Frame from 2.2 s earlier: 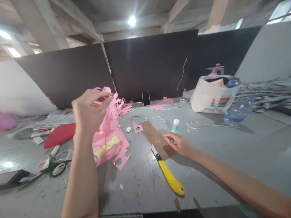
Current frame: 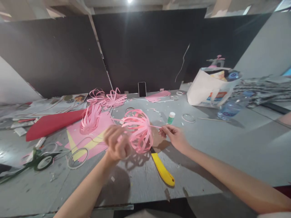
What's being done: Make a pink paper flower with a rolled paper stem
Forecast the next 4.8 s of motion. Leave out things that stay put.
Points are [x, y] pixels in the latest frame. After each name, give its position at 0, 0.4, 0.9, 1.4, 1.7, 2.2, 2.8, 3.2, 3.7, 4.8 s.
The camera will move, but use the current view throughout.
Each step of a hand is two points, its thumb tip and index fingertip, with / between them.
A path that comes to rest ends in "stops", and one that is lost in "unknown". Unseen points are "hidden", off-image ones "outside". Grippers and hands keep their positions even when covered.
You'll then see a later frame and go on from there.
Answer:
pink looped paper flower with rolled stem: [137, 130] [145, 128] [144, 129] [145, 126] [140, 118] [126, 112] [128, 115] [125, 111] [124, 113] [116, 103]
left hand: [125, 138]/[131, 133] [118, 118]/[118, 112] [133, 128]/[134, 129] [128, 123]/[127, 122] [125, 122]/[122, 126] [116, 120]/[114, 123] [118, 122]/[117, 125] [114, 121]/[115, 121] [113, 123]/[113, 123] [112, 118]/[113, 117]
right hand: [162, 127]/[160, 133] [168, 123]/[165, 129] [167, 123]/[165, 129] [169, 122]/[165, 127] [169, 122]/[164, 124] [167, 123]/[163, 126] [165, 125]/[161, 128] [164, 126]/[161, 129] [161, 128]/[159, 132] [160, 127]/[160, 125]

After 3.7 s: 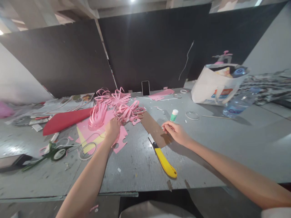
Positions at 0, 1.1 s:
pink looped paper flower with rolled stem: [129, 111] [121, 102]
right hand: [164, 125]/[162, 129] [163, 124]/[163, 122]

